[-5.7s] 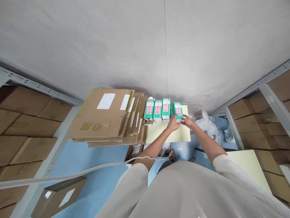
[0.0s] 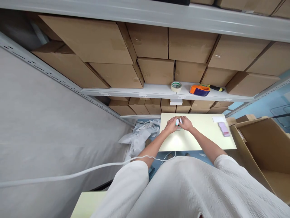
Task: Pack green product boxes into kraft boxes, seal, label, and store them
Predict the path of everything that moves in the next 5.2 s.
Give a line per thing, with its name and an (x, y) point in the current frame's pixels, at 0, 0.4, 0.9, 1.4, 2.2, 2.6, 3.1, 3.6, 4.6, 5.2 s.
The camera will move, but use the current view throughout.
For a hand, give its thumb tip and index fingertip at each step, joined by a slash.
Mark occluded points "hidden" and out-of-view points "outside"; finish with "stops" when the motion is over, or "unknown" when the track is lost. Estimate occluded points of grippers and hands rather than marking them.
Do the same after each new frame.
green and pink product box: (179, 124) (179, 125) (178, 127) (177, 128) (175, 129) (176, 129) (176, 127) (179, 127) (181, 133) (181, 133)
white bottle: hidden hidden hidden (177, 122) (177, 122) (177, 121) (178, 118) (181, 118) (183, 119) (183, 117)
left hand: (176, 126)/(180, 117) (176, 127)/(180, 120) (177, 127)/(180, 122) (175, 127)/(176, 125) (175, 127)/(176, 120) (175, 126)/(175, 114) (174, 123)/(174, 110) (178, 124)/(175, 110) (185, 124)/(182, 117) (186, 124)/(182, 115)
right hand: (180, 122)/(180, 117) (185, 121)/(184, 117) (184, 122)/(180, 121) (179, 124)/(180, 123) (177, 125)/(179, 121) (178, 123)/(180, 119) (178, 119)/(180, 113) (182, 119)/(182, 111) (186, 111)/(186, 106) (183, 115)/(189, 105)

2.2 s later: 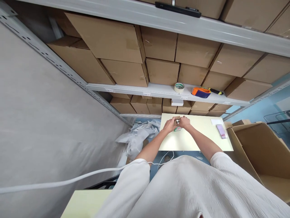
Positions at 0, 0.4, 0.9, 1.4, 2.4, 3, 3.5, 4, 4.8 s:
green and pink product box: (177, 127) (178, 126) (178, 124) (181, 125) (184, 130) stops
white bottle: (178, 122) (178, 120) (180, 117) (182, 117) (184, 118) (185, 117) (185, 116) (186, 113) (186, 113)
left hand: (176, 126)/(177, 119) (176, 125)/(176, 114) (175, 122)/(175, 109) (179, 123)/(177, 110) (186, 123)/(183, 116) (187, 123)/(183, 114) (188, 121)/(185, 114) (188, 122)/(184, 112) (186, 119)/(183, 112)
right hand: (177, 125)/(179, 121) (179, 122)/(181, 118) (180, 118)/(181, 113) (183, 118)/(184, 111) (188, 110)/(188, 106) (185, 114)/(190, 105) (185, 115)/(190, 107) (186, 115)/(188, 110) (186, 113)/(186, 112)

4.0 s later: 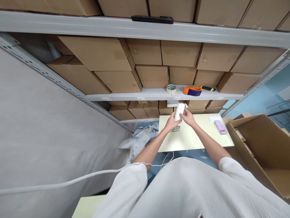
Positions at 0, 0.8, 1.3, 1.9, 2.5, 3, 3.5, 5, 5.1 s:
white bottle: (179, 113) (179, 112) (179, 112) (176, 113) (174, 111) (175, 115) (178, 116) (175, 123) (175, 123)
left hand: (182, 121)/(178, 112) (180, 118)/(177, 112) (180, 117)/(178, 112) (175, 109)/(177, 115) (181, 119)/(176, 112) (178, 119)/(176, 110) (179, 123)/(177, 113) (171, 125)/(172, 120) (171, 125)/(172, 120)
right hand: (180, 114)/(182, 109) (179, 112)/(179, 112) (178, 111)/(181, 111) (178, 111)/(181, 112) (177, 116)/(178, 111) (177, 120)/(176, 112) (177, 119)/(175, 107) (174, 125)/(176, 120) (174, 126)/(176, 121)

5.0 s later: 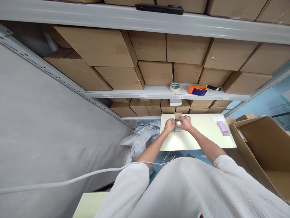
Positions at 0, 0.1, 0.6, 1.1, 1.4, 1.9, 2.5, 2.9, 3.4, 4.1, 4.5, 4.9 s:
green and pink product box: (178, 127) (178, 127) (179, 126) (179, 126) (179, 126) (179, 126) (179, 127) (179, 126) (179, 126) (179, 125) (172, 121) (166, 118)
left hand: (173, 125)/(174, 119) (173, 124)/(174, 120) (172, 122)/(172, 117) (175, 124)/(175, 120) (174, 124)/(175, 120) (177, 123)/(177, 121) (177, 125)/(177, 122) (176, 125)/(177, 122) (176, 126)/(177, 122) (176, 126)/(176, 121) (170, 124)/(169, 117) (164, 122)/(164, 115)
right hand: (177, 125)/(178, 119) (177, 125)/(179, 120) (184, 118)/(183, 115) (182, 123)/(182, 118) (184, 123)/(182, 119) (183, 122)/(181, 120) (183, 124)/(181, 123) (183, 124)/(180, 123) (183, 125)/(181, 124) (181, 127)/(179, 118) (174, 122)/(172, 115) (167, 118)/(165, 113)

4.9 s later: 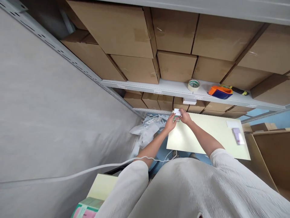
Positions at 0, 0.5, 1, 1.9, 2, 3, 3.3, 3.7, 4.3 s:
orange and blue tape dispenser: (220, 92) (220, 92) (218, 92) (224, 113) (225, 124) (230, 138) (231, 138) stops
left hand: (175, 121)/(176, 113) (179, 117)/(181, 110) (199, 120)/(202, 117) (208, 131)/(212, 128) (209, 135)/(212, 132) (214, 141)/(217, 139) (213, 141)/(217, 139) (208, 141)/(210, 141) (202, 169)/(203, 167)
right hand: (180, 117)/(178, 111) (186, 116)/(185, 111) (224, 97)/(225, 89) (226, 121)/(225, 119) (226, 130)/(226, 128) (228, 142)/(228, 141) (230, 141)/(231, 139) (219, 138)/(217, 136) (205, 153)/(203, 153)

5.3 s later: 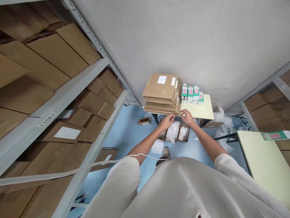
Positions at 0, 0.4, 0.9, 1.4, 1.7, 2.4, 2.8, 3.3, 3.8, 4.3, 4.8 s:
flattened kraft box with white labels: (160, 86) (160, 86) (160, 88) (160, 85) (163, 85) (229, 120) (261, 154) (277, 166) (273, 159) (268, 159) (263, 160)
left hand: (173, 119)/(176, 118) (156, 105)/(159, 103) (154, 99)/(157, 95) (152, 94)/(158, 90) (158, 94)/(164, 89) (224, 129)/(232, 130) (251, 156)/(262, 162) (261, 162)/(272, 171) (256, 154)/(263, 160) (255, 156)/(260, 160) (251, 157)/(257, 161)
right hand: (181, 114)/(179, 113) (164, 103)/(162, 100) (162, 100)/(161, 95) (162, 94)/(160, 90) (168, 94)/(165, 89) (235, 137)/(232, 129) (264, 170)/(262, 160) (275, 178)/(272, 171) (265, 166)/(265, 164) (270, 169)/(267, 165) (264, 169)/(266, 166)

